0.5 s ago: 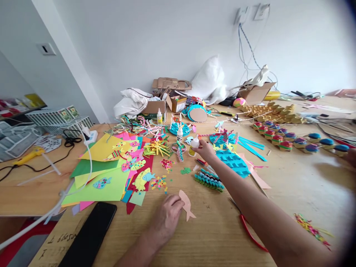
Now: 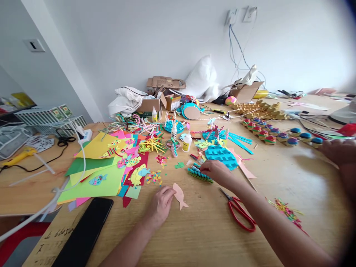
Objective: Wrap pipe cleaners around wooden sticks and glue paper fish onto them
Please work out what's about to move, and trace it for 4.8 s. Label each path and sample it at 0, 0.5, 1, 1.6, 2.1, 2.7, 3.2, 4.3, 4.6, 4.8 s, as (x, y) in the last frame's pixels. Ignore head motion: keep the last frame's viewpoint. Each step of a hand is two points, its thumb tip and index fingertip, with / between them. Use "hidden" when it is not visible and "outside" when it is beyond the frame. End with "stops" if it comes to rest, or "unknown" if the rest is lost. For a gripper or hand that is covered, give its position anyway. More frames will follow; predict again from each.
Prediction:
teal pipe-cleaner-wrapped stick: (196, 174) (193, 173) (193, 184) (191, 193) (185, 192) (194, 184) (195, 187) (183, 193) stops
left hand: (171, 194)/(178, 194) (169, 195)/(178, 195) (168, 192)/(177, 186) (183, 191)/(186, 191) (183, 191)/(183, 190) (179, 190)/(174, 187) (181, 192)/(177, 189) (173, 198)/(184, 191) (174, 200)/(185, 192) (177, 200)/(186, 194)
right hand: (203, 171)/(201, 175) (201, 172)/(200, 175) (200, 181)/(202, 186) (191, 193)/(190, 192) (186, 191)/(184, 192) (202, 181)/(200, 172) (199, 184)/(197, 177) (185, 192)/(184, 193) stops

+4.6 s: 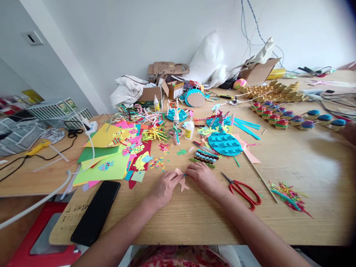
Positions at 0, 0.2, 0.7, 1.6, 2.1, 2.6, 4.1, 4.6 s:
left hand: (176, 183)/(186, 176) (178, 183)/(187, 177) (180, 182)/(188, 178) (181, 180)/(185, 180) (177, 179)/(184, 175) (179, 182)/(185, 177) (171, 178)/(182, 175) (174, 169)/(175, 161)

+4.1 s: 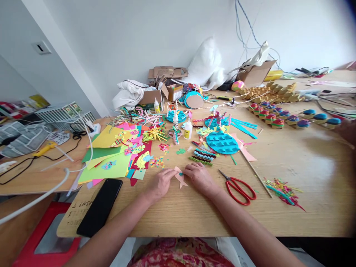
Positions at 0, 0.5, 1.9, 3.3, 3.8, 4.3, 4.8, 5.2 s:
pink paper fish: (180, 177) (180, 177) (180, 177) (178, 169) stops
teal pipe-cleaner-wrapped stick: (182, 174) (184, 174) (187, 173) (183, 168) (183, 168) (187, 168) stops
left hand: (170, 176)/(181, 172) (173, 167)/(174, 160) (173, 169)/(173, 162) (182, 167)/(177, 157) (182, 167)/(176, 159) (179, 166)/(174, 159) stops
right hand: (184, 176)/(184, 177) (187, 171)/(184, 173) (181, 168)/(179, 169) (185, 168)/(185, 170) (185, 169)/(184, 171) (191, 171)/(188, 168) (190, 170)/(190, 172) (191, 172)/(190, 173)

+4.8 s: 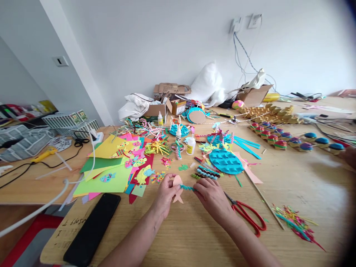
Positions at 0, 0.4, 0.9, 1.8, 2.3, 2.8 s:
pink paper fish: (177, 187) (178, 187) (178, 187) (176, 185) (179, 180) (199, 152)
teal pipe-cleaner-wrapped stick: (188, 188) (188, 190) (188, 190) (186, 190) (188, 185) (208, 158)
left hand: (183, 185)/(177, 176) (182, 186)/(177, 177) (183, 187)/(178, 178) (181, 184)/(177, 177) (169, 176)/(172, 171) (166, 173)/(168, 170)
right hand: (194, 190)/(193, 191) (194, 192)/(193, 193) (192, 193)/(191, 193) (190, 192)/(190, 193) (193, 187)/(191, 188) (210, 163)/(209, 164)

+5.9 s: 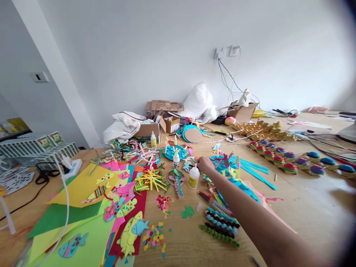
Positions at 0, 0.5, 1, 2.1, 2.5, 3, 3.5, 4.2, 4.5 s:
blue decorated paper fish: (72, 245) (72, 245) (72, 245) (72, 245) (72, 245) (76, 240) (77, 238) outside outside
right hand: (197, 164)/(198, 162) (195, 163)/(197, 161) (200, 159)/(200, 161) (198, 247)/(192, 243) (198, 247)/(192, 245) (198, 248)/(192, 246) (197, 249)/(191, 249) outside outside

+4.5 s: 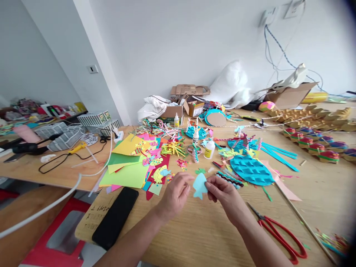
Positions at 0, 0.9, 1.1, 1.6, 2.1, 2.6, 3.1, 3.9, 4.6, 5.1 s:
blue decorated paper fish: (200, 185) (195, 184) (200, 185) (202, 181) (197, 184) (200, 183) (196, 188) (198, 192) (199, 205) (198, 204)
left hand: (189, 187)/(196, 181) (185, 185)/(195, 183) (186, 189)/(197, 185) (184, 187)/(188, 174) (191, 179)/(188, 182) (195, 184)/(194, 183) (193, 187)/(193, 185) (182, 185)/(188, 183) (192, 206)/(198, 210) (194, 205)/(197, 209)
right hand: (204, 182)/(205, 188) (203, 190)/(199, 196) (203, 188)/(200, 195) (204, 185)/(205, 188) (200, 192)/(201, 190) (204, 187)/(206, 188) (199, 188)/(199, 191) (204, 196)/(199, 197) (215, 182)/(211, 182) (209, 153)/(212, 148)

